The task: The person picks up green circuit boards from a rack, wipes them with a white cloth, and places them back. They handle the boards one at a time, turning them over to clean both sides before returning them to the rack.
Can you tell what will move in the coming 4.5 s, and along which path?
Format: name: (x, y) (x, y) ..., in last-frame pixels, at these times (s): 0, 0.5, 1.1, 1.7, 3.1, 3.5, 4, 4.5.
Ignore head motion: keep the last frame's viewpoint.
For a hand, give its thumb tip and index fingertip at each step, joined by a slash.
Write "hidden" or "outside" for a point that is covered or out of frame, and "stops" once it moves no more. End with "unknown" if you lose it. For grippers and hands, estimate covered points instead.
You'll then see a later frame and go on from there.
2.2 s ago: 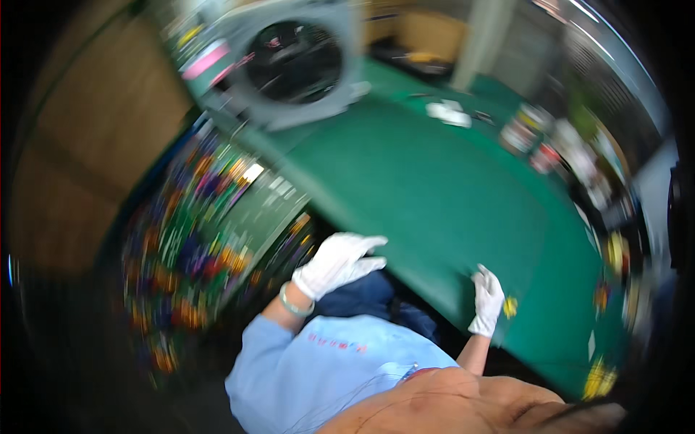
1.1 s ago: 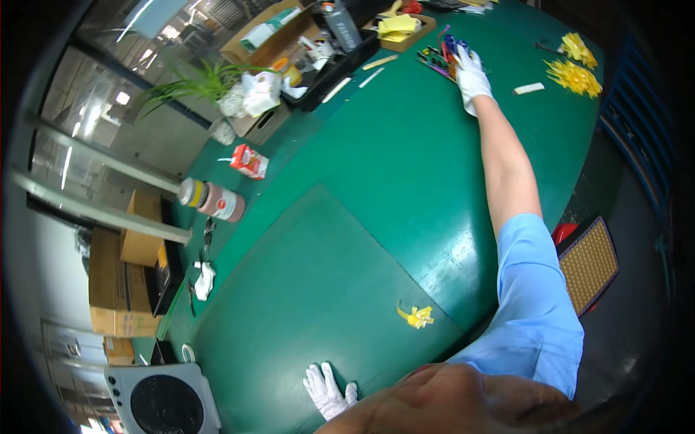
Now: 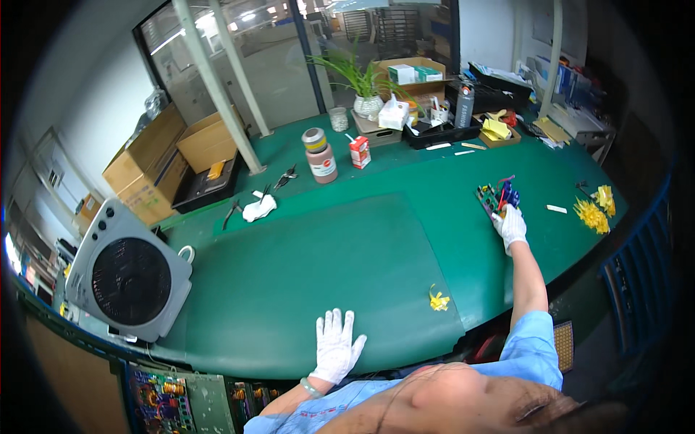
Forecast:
green circuit board with copper coil and blue capacitors: (497, 197) (377, 270) (296, 307) (296, 267) (293, 262) (296, 274) (295, 282) (292, 276)
small metal blade with white taped handle: hidden hidden (378, 295) (365, 290) (367, 284) (384, 263) (333, 283) (329, 285)
left hand: (363, 337)/(348, 314) (360, 333)/(346, 310) (301, 295)/(290, 279) (337, 299)/(333, 271) (303, 287)/(300, 276) (312, 300)/(306, 267) (318, 314)/(315, 290) (320, 314)/(316, 290)
right hand: (496, 218)/(504, 210) (393, 286)/(402, 266) (365, 298)/(367, 279) (351, 304)/(343, 302) (358, 298)/(351, 303) (366, 273)/(360, 272) (331, 295)/(338, 290) (329, 301)/(346, 288)

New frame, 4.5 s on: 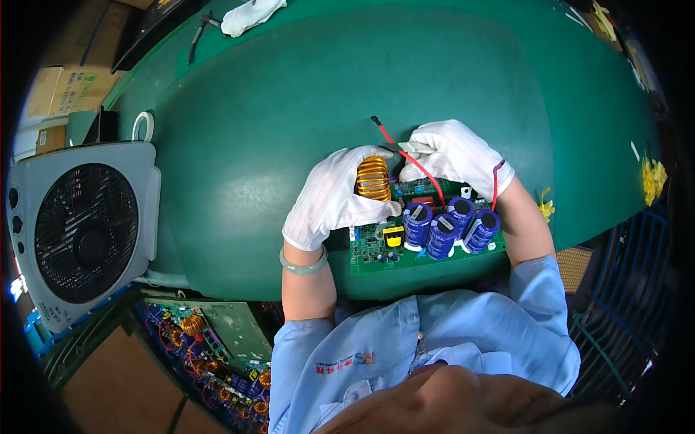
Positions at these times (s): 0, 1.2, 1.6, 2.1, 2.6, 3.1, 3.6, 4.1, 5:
small metal blade with white taped handle: (404, 148) (409, 145) (430, 158) (427, 150) (449, 124) (452, 138) (450, 139) (445, 183) (448, 162)
left hand: (398, 211)/(383, 158) (394, 212)/(383, 158) (392, 212)/(380, 159) (396, 213)/(385, 159) (389, 211)/(379, 159) (382, 217)/(378, 160) (382, 216)/(376, 159) (384, 219)/(375, 167) (371, 204)/(364, 159)
right hand: (406, 180)/(432, 156) (410, 167)/(422, 155) (438, 180)/(450, 161) (432, 167)/(454, 155) (450, 144)/(463, 139) (462, 153)/(470, 150) (450, 159)/(473, 148) (458, 204)/(453, 181) (437, 192)/(465, 176)

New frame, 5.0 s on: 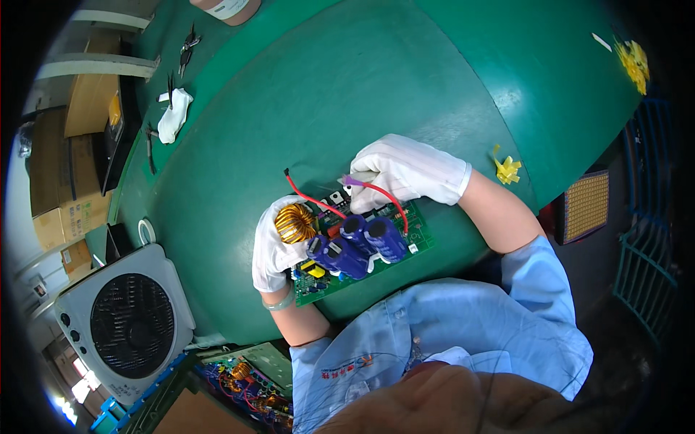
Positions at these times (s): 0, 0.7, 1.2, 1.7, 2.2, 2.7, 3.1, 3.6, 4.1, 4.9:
green circuit board with copper coil and blue capacitors: (353, 243) (341, 230) (341, 227) (328, 163) (322, 180) (323, 182) (325, 179) (324, 182) (317, 183) (322, 176)
small metal blade with white taped handle: (358, 179) (384, 144) (395, 105) (406, 65) (428, 93) (419, 103) (413, 106) (403, 215) (414, 240) (417, 173)
left hand: (315, 241)/(300, 203) (311, 228)/(300, 196) (311, 228)/(302, 193) (303, 186)/(272, 169) (244, 194)/(255, 182) (249, 197)/(263, 184) (269, 198)/(262, 181) (311, 199)/(284, 174) (305, 201)/(276, 178) (303, 201)/(272, 175)
right hand: (356, 213)/(385, 182) (382, 179)/(398, 172) (401, 192)/(382, 182) (374, 93)/(369, 88) (395, 107)/(396, 119) (394, 120)/(391, 127) (383, 130)/(382, 130) (371, 195)/(371, 189) (388, 223)/(385, 218) (381, 166)/(383, 166)

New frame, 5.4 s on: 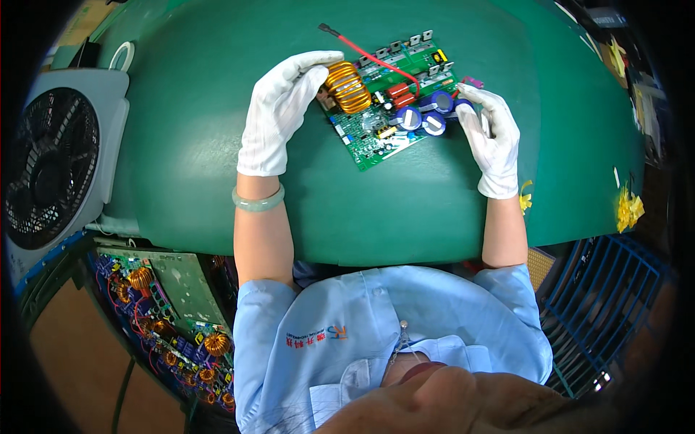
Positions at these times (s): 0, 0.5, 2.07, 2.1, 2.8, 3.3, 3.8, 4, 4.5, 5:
green circuit board with copper coil and blue capacitors: (391, 103) (394, 104) (398, 107) (399, 107) (393, 109) (396, 112) (392, 118) (386, 87) stops
small metal blade with white taped handle: (486, 126) (489, 123) hidden hidden hidden (511, 107) (518, 95) (502, 95) (509, 111) (504, 103)
left hand: (323, 72)/(334, 59) (321, 90)/(336, 63) (329, 105)/(340, 70) (328, 106)/(340, 70) (320, 106)/(328, 74) (341, 121)/(350, 87) (343, 124)/(344, 85) (314, 81)/(333, 73) (336, 99)/(356, 91) (322, 89)/(351, 86)
right hand: (459, 110)/(465, 91) (460, 111)/(460, 92) (459, 147)/(453, 113) (458, 148)/(454, 114) (452, 157)/(453, 128) (480, 100)/(472, 93) (499, 83)/(483, 75) (487, 91)/(467, 80) (484, 104)/(463, 89) (481, 97)/(468, 84)

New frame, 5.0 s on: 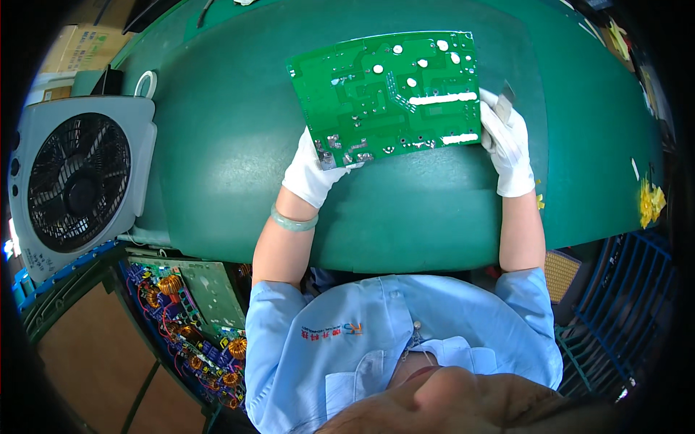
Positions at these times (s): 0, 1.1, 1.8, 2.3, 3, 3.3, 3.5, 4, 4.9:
green circuit board with copper coil and blue capacitors: (389, 98) (367, 87) (370, 84) (375, 79) (350, 75) (358, 76) (355, 75) (355, 78) (334, 72)
small metal blade with white taped handle: (504, 104) (382, 176) (397, 164) (373, 173) (371, 146) (367, 151) (377, 148) (366, 154) (382, 185)
left hand: (328, 109)/(356, 104) (309, 107)/(339, 91) (324, 108)/(341, 92) (361, 119)/(359, 97) (346, 123)/(340, 101) (358, 129)/(341, 96) (352, 131)/(334, 95) (372, 146)/(339, 99) (347, 140)/(314, 97)
right hand: (479, 102)/(468, 89) (398, 186)/(396, 179) (402, 170)/(397, 160) (377, 179)/(403, 174) (373, 159)/(375, 145) (371, 163)/(374, 151) (379, 158)/(383, 148) (373, 162)/(377, 153) (379, 188)/(371, 174)

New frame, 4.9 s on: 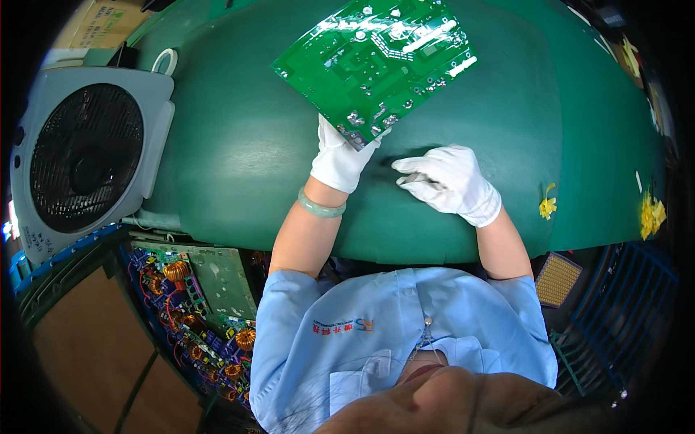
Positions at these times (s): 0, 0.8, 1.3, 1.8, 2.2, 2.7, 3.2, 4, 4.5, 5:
green circuit board with copper coil and blue capacitors: (376, 63) (387, 70) (402, 81) (397, 85) (395, 87) (397, 89) (394, 96) (391, 90) (386, 91) (382, 92)
small metal blade with white taped handle: (415, 177) (516, 87) (519, 103) (519, 113) (520, 110) (521, 109) (466, 86) (467, 89) (471, 84) (482, 82)
left hand: (384, 130)/(353, 85) (371, 138)/(361, 99) (376, 137)/(376, 109) (367, 127)/(367, 97) (349, 112)/(361, 91) (330, 93)/(362, 75) (339, 99)/(357, 88) (361, 97)/(366, 73) (338, 93)/(357, 76) (329, 97)/(344, 81)
right hand: (411, 179)/(405, 165) (498, 92)/(480, 79) (495, 105)/(477, 86) (490, 115)/(477, 94) (494, 118)/(485, 100) (495, 118)/(485, 98) (471, 106)/(483, 82) (470, 110)/(483, 93) (476, 103)/(483, 87) (485, 102)/(493, 89)

